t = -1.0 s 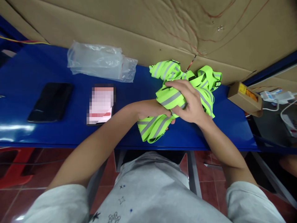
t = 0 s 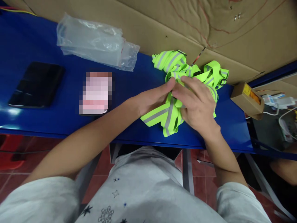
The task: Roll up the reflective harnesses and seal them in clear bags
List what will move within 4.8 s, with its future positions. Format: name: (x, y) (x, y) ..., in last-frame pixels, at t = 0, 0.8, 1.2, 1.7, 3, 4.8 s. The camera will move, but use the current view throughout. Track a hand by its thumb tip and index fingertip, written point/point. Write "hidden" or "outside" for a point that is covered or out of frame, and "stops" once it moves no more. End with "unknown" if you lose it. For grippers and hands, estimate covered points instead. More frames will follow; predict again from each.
neon green reflective harness: (173, 105) (179, 103) (183, 99) (175, 102) (179, 90) (196, 90)
clear zip bag: (91, 41) (91, 41) (91, 41) (91, 41) (91, 41) (81, 13)
left hand: (180, 81)/(185, 93) (187, 93)/(188, 87) (184, 109)/(187, 103) (180, 112)/(182, 104) (178, 100)/(179, 93) (148, 15)/(151, 22)
right hand: (176, 106)/(169, 92) (177, 104)/(182, 87) (185, 98)/(191, 81) (181, 99)/(174, 85) (177, 97)/(176, 81) (193, 95)/(199, 82)

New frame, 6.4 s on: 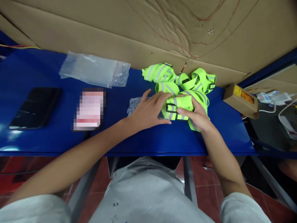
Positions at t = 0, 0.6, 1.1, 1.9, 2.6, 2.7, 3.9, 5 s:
neon green reflective harness: (177, 108) (175, 108) (167, 109) (151, 120) (154, 114) (154, 114) (157, 123) (158, 131)
clear zip bag: (145, 108) (147, 110) (147, 109) (154, 116) (156, 110) (156, 111) (158, 120) (159, 129)
left hand: (168, 121)/(171, 95) (171, 123)/(178, 97) (172, 116)/(177, 87) (167, 102)/(169, 101) (153, 84)/(155, 88) (153, 84)/(156, 90) (164, 94)/(165, 99) (168, 104)/(167, 110)
right hand: (177, 111)/(179, 98) (170, 111)/(176, 101) (171, 108)/(166, 101) (172, 110)/(175, 113) (176, 100)/(177, 103) (175, 101)/(178, 104) (172, 107)/(177, 109) (167, 109)/(171, 111)

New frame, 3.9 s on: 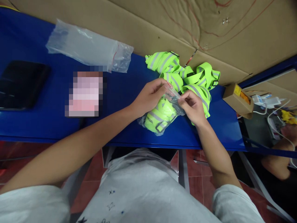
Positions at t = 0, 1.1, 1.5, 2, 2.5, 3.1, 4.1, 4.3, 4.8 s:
neon green reflective harness: (161, 114) (160, 122) (162, 124) (159, 117) (156, 109) (108, 47) stops
neon green reflective harness: (173, 81) (173, 81) (173, 81) (173, 81) (173, 81) (173, 81) (173, 81) (174, 81) (182, 81)
clear zip bag: (162, 111) (162, 120) (164, 122) (161, 115) (158, 110) (111, 48) stops
clear zip bag: (91, 48) (91, 48) (91, 48) (91, 48) (87, 42) outside (130, 95) (127, 94) (115, 80)
left hand: (171, 84)/(172, 90) (173, 96)/(171, 102) (175, 97)/(171, 105) (170, 87)/(170, 93) (102, 54)/(100, 53) outside (153, 112)/(147, 100) (149, 105)/(146, 96) (169, 80)/(161, 62)
right hand: (178, 99)/(181, 102) (172, 101)/(175, 103) (173, 104)/(176, 106) (178, 100)/(181, 108) (179, 95)/(179, 100) (140, 38)/(139, 48) (169, 96)/(169, 84) (168, 97)/(166, 89) (193, 78)/(181, 78)

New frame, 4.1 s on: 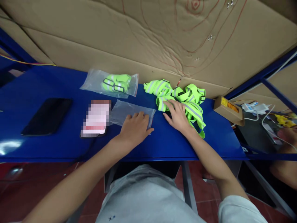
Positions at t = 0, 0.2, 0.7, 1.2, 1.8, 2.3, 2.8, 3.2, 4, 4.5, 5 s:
neon green reflective harness: (165, 103) (165, 102) (171, 102) (169, 114) (155, 105) (165, 113) (164, 120) (164, 118) (169, 115) (170, 118) (165, 124)
clear zip bag: (132, 115) (130, 114) (121, 105) stops
left hand: (152, 127)/(146, 118) (148, 122)/(145, 115) (162, 101)/(154, 89) (164, 114)/(164, 104) (156, 101)/(151, 98) (160, 102)/(160, 104) (139, 114)/(139, 104) (90, 128)/(90, 126) (170, 115)/(166, 100) (172, 121)/(172, 101) (172, 122)/(173, 115)
right hand: (164, 113)/(163, 103) (163, 113)/(162, 107) (180, 98)/(173, 97) (173, 106)/(168, 100) (159, 117)/(160, 101) (182, 114)/(169, 105) (164, 118)/(162, 109) (161, 117)/(161, 107) (171, 108)/(171, 102) (177, 107)/(176, 101) (169, 114)/(166, 103)

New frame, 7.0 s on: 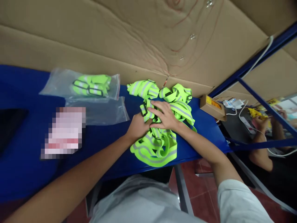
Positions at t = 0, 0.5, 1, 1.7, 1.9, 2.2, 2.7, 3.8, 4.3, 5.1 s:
neon green reflective harness: (155, 136) (156, 147) (151, 126) (150, 133) (150, 135) (150, 136) (152, 132) (150, 125) (148, 125) (148, 119)
left hand: (151, 118)/(152, 118) (151, 128)/(151, 128) (153, 126)/(145, 108) (151, 131)/(149, 132) (148, 127)/(148, 129) (150, 129)/(145, 133) (145, 122)/(144, 114) (144, 119)/(141, 109) (139, 114)/(139, 110) (136, 110)/(135, 104)
right hand: (148, 128)/(146, 109) (153, 123)/(148, 116) (158, 111)/(162, 120) (153, 115)/(151, 110) (156, 118)/(152, 106) (148, 132)/(144, 111) (157, 111)/(155, 109) (154, 116)/(155, 109) (157, 115)/(155, 109) (155, 121)/(150, 107)

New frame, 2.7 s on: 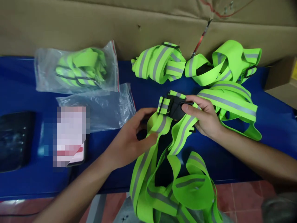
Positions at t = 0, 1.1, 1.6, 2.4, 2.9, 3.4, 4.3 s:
neon green reflective harness: (171, 149) (169, 139) (165, 140) (162, 139) (144, 144) (167, 150) (166, 155)
left hand: (160, 131)/(159, 114) (159, 127)/(153, 108) (149, 118)/(149, 112) (137, 123)/(135, 113) (113, 111)/(104, 101) (158, 131)/(157, 124) (165, 142)/(166, 133)
right hand: (181, 107)/(178, 103) (176, 119)/(178, 106) (180, 121)/(178, 108) (177, 134)/(168, 110) (180, 125)/(167, 110) (168, 135)/(162, 119) (172, 145)/(169, 145)

